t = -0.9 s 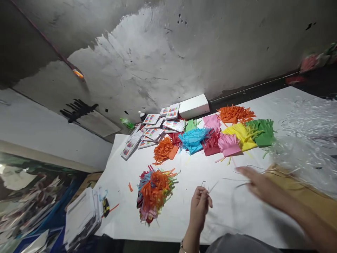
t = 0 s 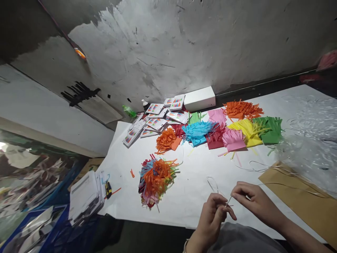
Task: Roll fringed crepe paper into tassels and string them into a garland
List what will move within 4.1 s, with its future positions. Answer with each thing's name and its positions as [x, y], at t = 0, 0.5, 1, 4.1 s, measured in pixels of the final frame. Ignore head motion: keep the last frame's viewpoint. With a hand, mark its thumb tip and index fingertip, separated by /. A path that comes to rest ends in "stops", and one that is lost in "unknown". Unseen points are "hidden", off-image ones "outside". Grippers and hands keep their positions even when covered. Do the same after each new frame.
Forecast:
white string: [226, 202] [230, 201] [233, 198] [228, 176]
left hand: [224, 206]/[225, 204] [228, 204]/[229, 201] [231, 207]/[232, 204] [269, 191]/[265, 181]
right hand: [231, 193]/[235, 203] [236, 204]/[232, 207] [239, 191]/[240, 200] [275, 164]/[270, 167]

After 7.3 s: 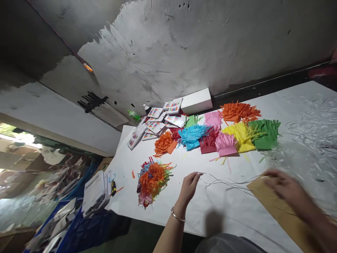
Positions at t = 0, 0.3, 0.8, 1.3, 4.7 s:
white string: [226, 183] [212, 184] [214, 188] [220, 191] [196, 185]
left hand: [200, 175]/[202, 176] [192, 183]/[198, 185] [219, 208]/[220, 191] [211, 202]/[210, 185] [149, 173]/[149, 165]

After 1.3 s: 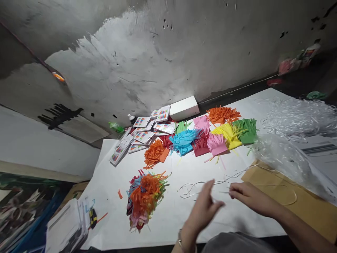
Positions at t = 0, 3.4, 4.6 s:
white string: [221, 184] [196, 186] [184, 183]
light green paper tassel: hidden [152, 190] [143, 220]
left hand: [214, 198]/[211, 182] [142, 187]/[140, 178] [148, 200]/[153, 206]
right hand: [231, 189]/[237, 198] [171, 207]/[174, 210] [155, 203]/[155, 205]

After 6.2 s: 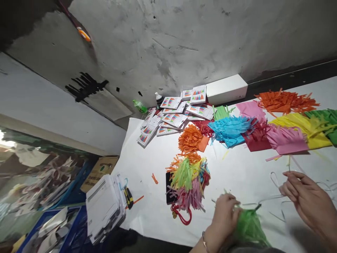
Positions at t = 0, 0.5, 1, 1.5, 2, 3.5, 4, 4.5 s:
white string: [282, 191] [305, 190] [322, 199] [327, 200] [327, 200] [306, 199] [285, 186] [272, 178]
light green paper tassel: [250, 226] [255, 219] [255, 219] [255, 219] [255, 219] [255, 219] [288, 203] [289, 194]
yellow paper tassel: [195, 169] [199, 169] [235, 206] [258, 240] [256, 229] [226, 218] [283, 215] [282, 216]
left hand: [237, 206]/[240, 202] [198, 162]/[201, 162] [234, 202]/[237, 199] [241, 206]/[242, 204] [242, 207]/[239, 210] [241, 216]/[244, 210] [313, 232]/[309, 216] [195, 175]/[197, 175]
right hand: [282, 175]/[280, 176] [251, 194]/[249, 196] [241, 192]/[235, 192] [249, 206]/[247, 211] [251, 210]/[249, 217] [313, 202]/[305, 204] unknown

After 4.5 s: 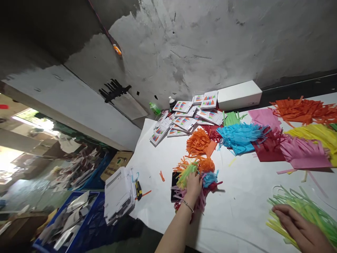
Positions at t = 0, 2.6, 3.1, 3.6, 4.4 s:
white string: [279, 191] [277, 195] hidden hidden [327, 206]
pink paper tassel: [194, 197] [242, 223] hidden hidden [243, 220]
light green paper tassel: [186, 174] [196, 169] [211, 196] [211, 196] hidden
yellow paper tassel: hidden hidden [197, 180] [194, 168] [191, 190]
left hand: [200, 178]/[202, 178] [199, 170]/[199, 168] [195, 169]/[198, 169] [192, 166]/[195, 164] [228, 184]/[231, 186]

